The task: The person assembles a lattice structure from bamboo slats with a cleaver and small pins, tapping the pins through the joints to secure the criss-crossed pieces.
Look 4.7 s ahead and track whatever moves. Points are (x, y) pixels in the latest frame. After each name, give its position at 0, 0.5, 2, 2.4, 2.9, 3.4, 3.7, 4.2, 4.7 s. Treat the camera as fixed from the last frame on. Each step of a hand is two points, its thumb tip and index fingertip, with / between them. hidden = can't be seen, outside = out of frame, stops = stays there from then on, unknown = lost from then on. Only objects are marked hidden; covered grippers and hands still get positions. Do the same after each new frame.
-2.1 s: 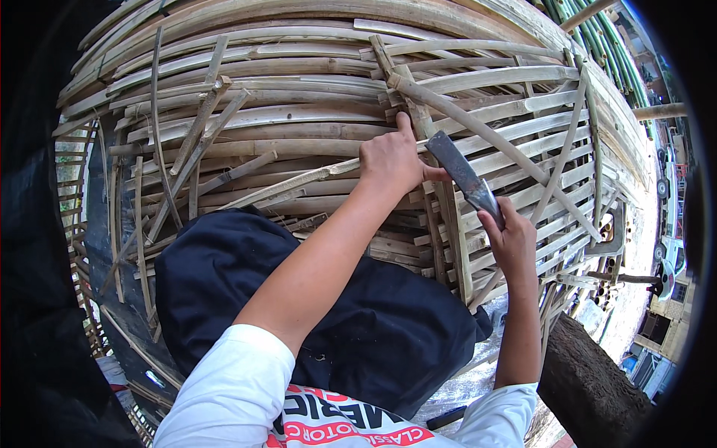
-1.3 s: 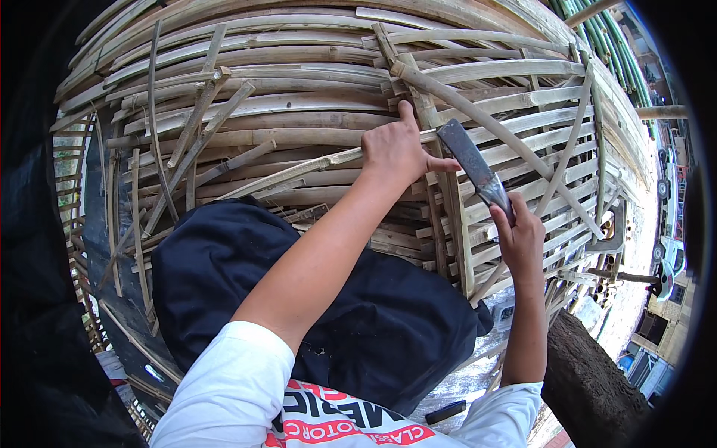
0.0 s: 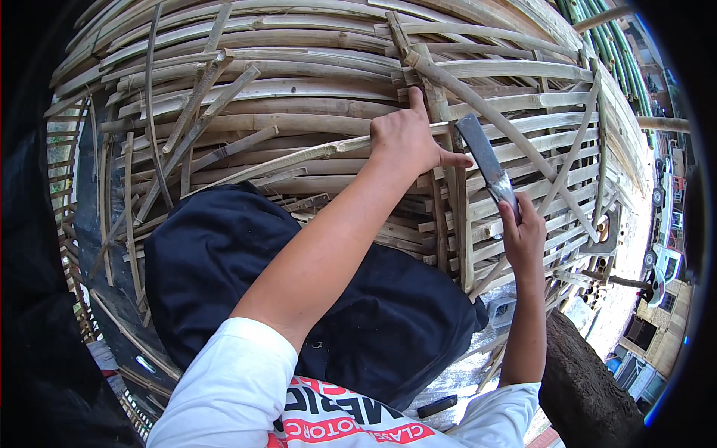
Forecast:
long thin bamboo slat: (328, 149) (327, 151) (327, 146) (327, 145) (326, 148) (329, 145) (331, 147) (446, 121) (446, 121)
left hand: (470, 172)/(405, 90) (472, 170)/(402, 92) (470, 169)/(401, 95) (470, 170)/(402, 96) (470, 171)/(403, 93) (466, 170)/(399, 89) (467, 169)/(398, 89) (452, 162)/(449, 135) (427, 210)/(462, 203)
right hand: (502, 200)/(509, 203) (502, 202)/(511, 203) (508, 190)/(521, 201) (512, 189)/(518, 198) (509, 184)/(519, 197) (493, 195)/(502, 197) (449, 204)/(472, 193) (446, 206)/(469, 191) (449, 212)/(472, 204)

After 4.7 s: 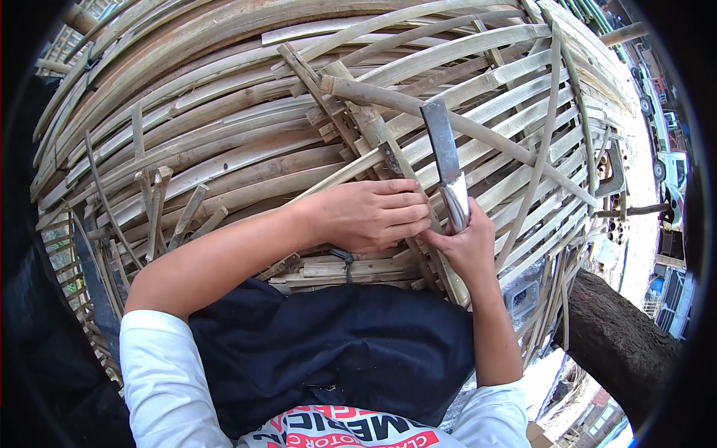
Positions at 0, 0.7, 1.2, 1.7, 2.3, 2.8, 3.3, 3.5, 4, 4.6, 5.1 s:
left hand: (396, 240)/(431, 221) (390, 240)/(437, 216) (366, 242)/(427, 221) stops
right hand: (422, 232)/(447, 212) (420, 235)/(450, 215) (420, 235)/(447, 213) (419, 233)/(445, 212) (422, 230)/(444, 212) (453, 226)/(471, 221) (463, 211)/(483, 203) (463, 204)/(483, 198) (469, 193)/(491, 184) (466, 187)/(491, 176) (464, 182)/(489, 180)

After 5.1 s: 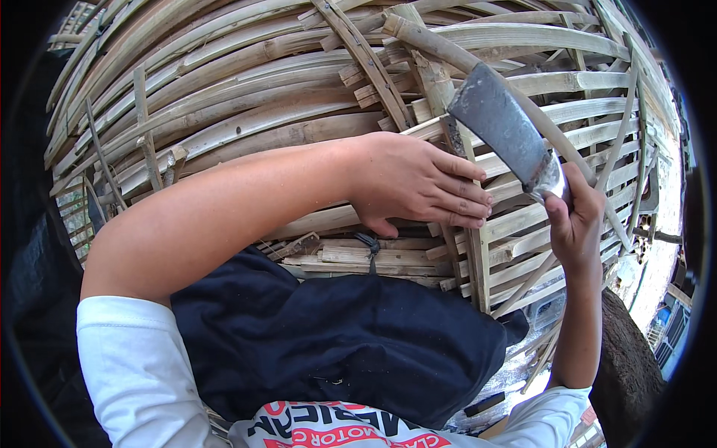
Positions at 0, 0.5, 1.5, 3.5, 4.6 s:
right hand: (523, 184)/(547, 184) (520, 181)/(549, 183) (520, 157)/(545, 164) (539, 157)/(531, 140) (524, 193)/(542, 162)

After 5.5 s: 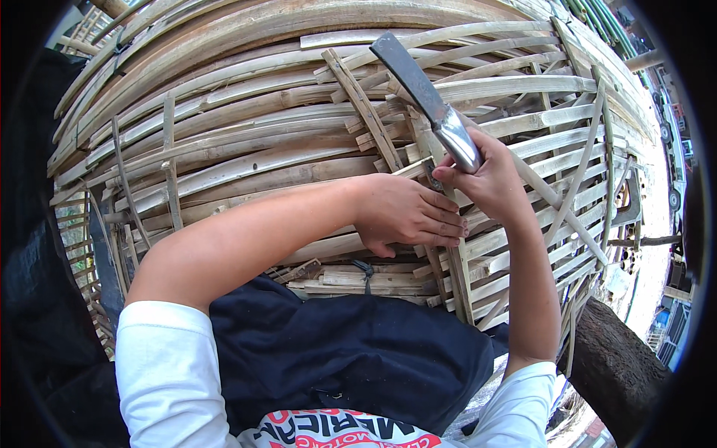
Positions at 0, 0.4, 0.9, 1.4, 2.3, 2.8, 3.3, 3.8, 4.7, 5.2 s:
long thin bamboo slat: (411, 169) (411, 169) (411, 169) (298, 230) (319, 211) stops
right hand: (436, 172)/(450, 159) (432, 170)/(448, 156) (464, 235)/(481, 216) (453, 249)/(474, 240) (458, 253)/(480, 239) (468, 249)/(486, 228) stops

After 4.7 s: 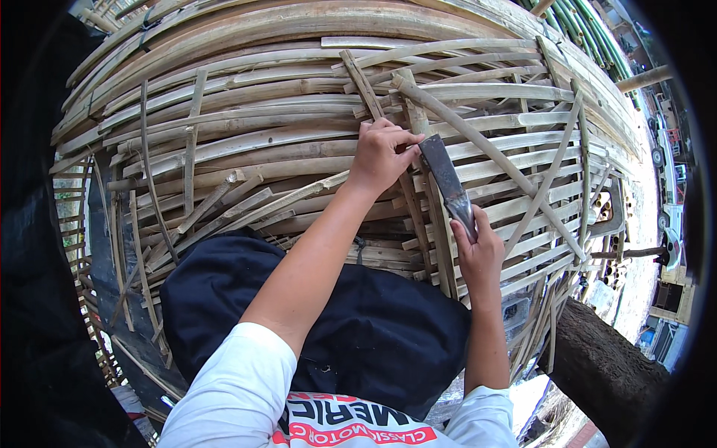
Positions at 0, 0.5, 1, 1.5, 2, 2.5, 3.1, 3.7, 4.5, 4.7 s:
left hand: (421, 148)/(422, 138) (425, 154)/(422, 145) (429, 151)/(421, 147) (427, 152)/(422, 147) (430, 151)/(423, 145) (431, 149)/(422, 142) (432, 150)/(421, 141) (431, 147)/(422, 139) (440, 146)/(425, 136) (434, 148)/(420, 139)
right hand: (455, 222)/(470, 208) (453, 221)/(469, 208) (459, 227)/(474, 215) (460, 226)/(475, 211) (465, 226)/(480, 211) (468, 222)/(483, 205) (472, 217)/(486, 200) (468, 218)/(481, 201) (469, 213)/(487, 199) (470, 215)/(488, 200)

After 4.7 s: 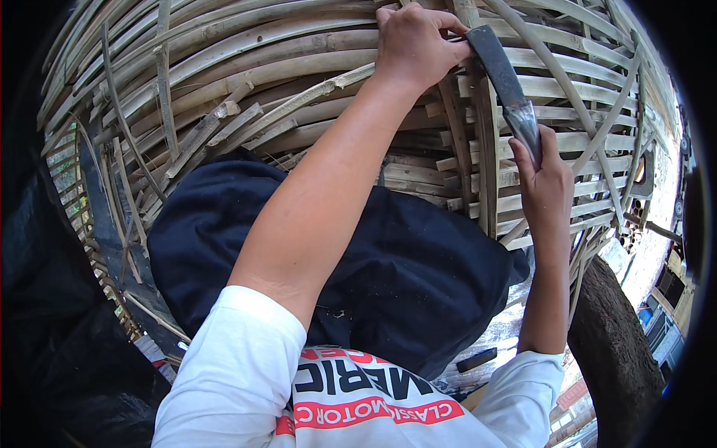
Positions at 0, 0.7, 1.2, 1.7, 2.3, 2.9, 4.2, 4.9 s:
long thin bamboo slat: (330, 85) (330, 98) (338, 95) (337, 88) (312, 74) (280, 62) (429, 66) (429, 66)
left hand: (481, 52)/(460, 40) (481, 45)/(462, 39) (485, 44)/(467, 37) (488, 53)/(465, 38) (481, 80)/(457, 19) (487, 96)/(426, 47) (461, 139)/(499, 117) (385, 104)/(399, 46)
right hand: (526, 144)/(545, 129) (529, 134)/(547, 125) (531, 140)/(550, 130) (527, 158)/(544, 157) (479, 156)/(509, 153) (492, 164)/(516, 161) (483, 158)/(515, 159) (479, 156)/(502, 151)

